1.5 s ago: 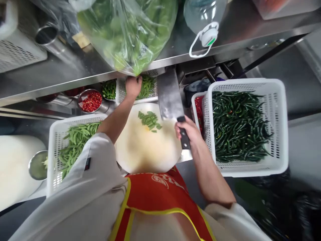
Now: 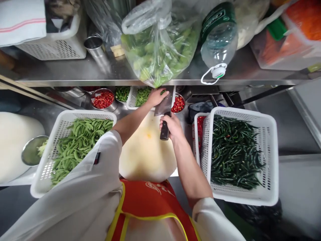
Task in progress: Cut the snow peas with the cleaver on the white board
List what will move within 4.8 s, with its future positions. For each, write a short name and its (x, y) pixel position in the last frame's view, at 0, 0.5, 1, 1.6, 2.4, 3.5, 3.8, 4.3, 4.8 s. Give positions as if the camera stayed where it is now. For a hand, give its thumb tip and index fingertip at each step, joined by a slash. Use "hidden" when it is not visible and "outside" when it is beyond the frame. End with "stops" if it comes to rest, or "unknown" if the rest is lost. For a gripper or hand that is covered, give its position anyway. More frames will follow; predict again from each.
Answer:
steel cleaver with black handle: (165, 109) (180, 148) (166, 167) (161, 164) (159, 172) (165, 167) (174, 162) (174, 156) (173, 157)
handful of snow peas: hidden hidden hidden hidden hidden (110, 147) (152, 142) (150, 142) (150, 135)
left hand: (166, 91)/(164, 89) (168, 99)/(169, 98) (87, 133)/(78, 133) (105, 171)/(98, 155) (105, 156)/(98, 145) (113, 158)/(116, 149) (151, 149)/(152, 140) (151, 151)/(147, 137) (145, 144)/(145, 130)
right hand: (161, 118)/(165, 116) (176, 172)/(180, 171) (162, 189)/(167, 188) (152, 186)/(159, 184) (149, 193)/(155, 191) (163, 192)/(168, 190) (174, 186)/(178, 184) (177, 179)/(179, 178) (171, 178)/(173, 177)

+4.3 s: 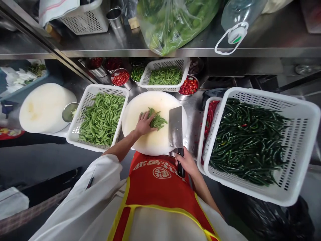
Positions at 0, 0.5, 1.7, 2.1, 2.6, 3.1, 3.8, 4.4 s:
steel cleaver with black handle: (177, 134) (174, 134) (172, 136) (164, 144) (156, 139) (155, 130) (152, 133) (150, 134)
left hand: (156, 129)/(155, 115) (152, 121)/(153, 109) (150, 122)/(151, 116) (138, 128)/(138, 120) (139, 130)/(138, 120) (141, 130)/(142, 125) (138, 132)/(137, 124) (132, 125)/(137, 124)
right hand: (175, 153)/(178, 153) (169, 150)/(172, 151) (177, 158)/(176, 153) (170, 170)/(169, 165) (165, 160)/(163, 156) (161, 150)/(161, 147) (161, 153)/(160, 151) (158, 155)/(157, 151)

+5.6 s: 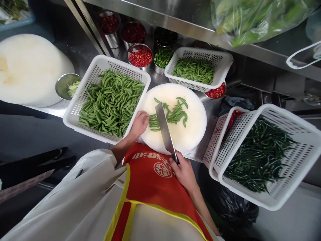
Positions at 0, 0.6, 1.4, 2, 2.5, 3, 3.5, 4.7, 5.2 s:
steel cleaver with black handle: (166, 132) (158, 127) (175, 140) (180, 130) (176, 119) (176, 111) (194, 133) (189, 146) (181, 148)
handful of snow peas: (169, 116) (172, 113) (175, 112) (173, 113) (173, 113) (173, 111) (171, 113) stops
left hand: (148, 118)/(150, 118) (153, 123)/(154, 125) (157, 122)/(157, 119) (164, 110)/(163, 105) (162, 110)/(162, 109) (165, 108)/(166, 106) (158, 113)/(158, 113) (164, 128)/(164, 126) (167, 126)/(167, 124)
right hand: (171, 158)/(168, 152) (163, 151)/(161, 147) (184, 164)/(183, 166) (184, 152)/(181, 149) (185, 144)/(182, 142) (180, 137)/(177, 135) (190, 153)/(188, 153) (195, 174)/(193, 175) (190, 177)/(185, 173)

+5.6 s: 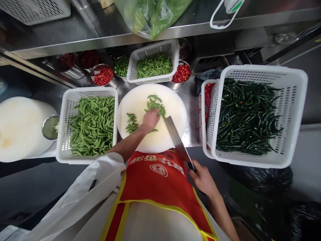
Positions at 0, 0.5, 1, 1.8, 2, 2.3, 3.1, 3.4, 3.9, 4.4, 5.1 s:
steel cleaver with black handle: (178, 141) (177, 141) (175, 140) (175, 140) (175, 140) (170, 138) (163, 138) (159, 138) (160, 131) (173, 134) (174, 132)
left hand: (158, 116)/(158, 114) (160, 111)/(160, 109) (158, 110)/(159, 108) (152, 116)/(153, 115) (150, 129)/(150, 126) (149, 129)/(149, 126) (151, 133)/(151, 132) (151, 133)/(152, 134) (154, 131)/(153, 127) (145, 126)/(146, 125) (156, 110)/(157, 105)
right hand: (188, 167)/(185, 166) (187, 167)/(184, 167) (185, 165)/(182, 162) (184, 166)/(182, 164) (185, 166)/(182, 165) (182, 164)/(179, 161) (178, 162)/(174, 159) (174, 162)/(171, 159) (171, 157)/(170, 155) (181, 160)/(181, 161) (180, 153)/(179, 151)

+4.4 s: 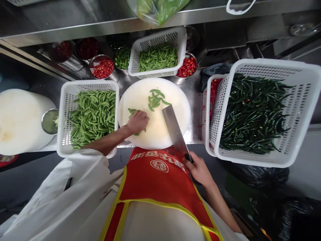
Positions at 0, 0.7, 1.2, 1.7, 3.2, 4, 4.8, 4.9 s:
steel cleaver with black handle: (175, 131) (176, 129) (178, 121) (175, 121) (173, 121) (170, 123) (163, 121) (163, 121)
left hand: (147, 122)/(148, 121) (159, 105)/(159, 100) (154, 115)/(157, 109) (150, 112)/(151, 112) (160, 115)/(157, 112) (154, 118)/(155, 114) (154, 119)/(155, 118) (155, 118)/(155, 118)
right hand: (183, 158)/(182, 158) (182, 150)/(181, 148) (184, 143)/(183, 141) (184, 145)/(181, 141) (181, 145)/(179, 141) (179, 147)/(177, 142) (176, 144)/(174, 141) (176, 144)/(174, 141)

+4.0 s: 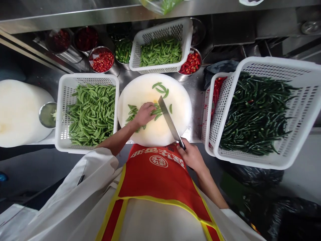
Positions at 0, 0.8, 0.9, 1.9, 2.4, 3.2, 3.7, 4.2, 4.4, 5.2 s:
steel cleaver with black handle: (170, 121) (164, 119) (164, 118) (185, 118) (186, 119) (186, 117) (187, 118) (187, 117) (184, 113) (178, 116)
handful of snow peas: (151, 110) (151, 111) (151, 111) (145, 114) (146, 111) (148, 111) (150, 110) (147, 113) (148, 111) (151, 110)
left hand: (155, 115)/(156, 111) (155, 116)/(155, 115) (155, 116)/(155, 115) (151, 117)/(151, 118) (159, 91)/(161, 90) (159, 89)/(160, 91) (166, 98)/(166, 96) (172, 110)/(169, 104) (169, 111)/(170, 105) (157, 106)/(159, 109)
right hand: (179, 146)/(176, 140) (175, 143)/(173, 139) (176, 143)/(174, 140) (184, 140)/(184, 141) (184, 140)/(186, 141) (184, 138)/(187, 140) (185, 138)/(186, 140) (185, 138)/(186, 139) (186, 138)/(185, 136) (184, 140)/(182, 134)

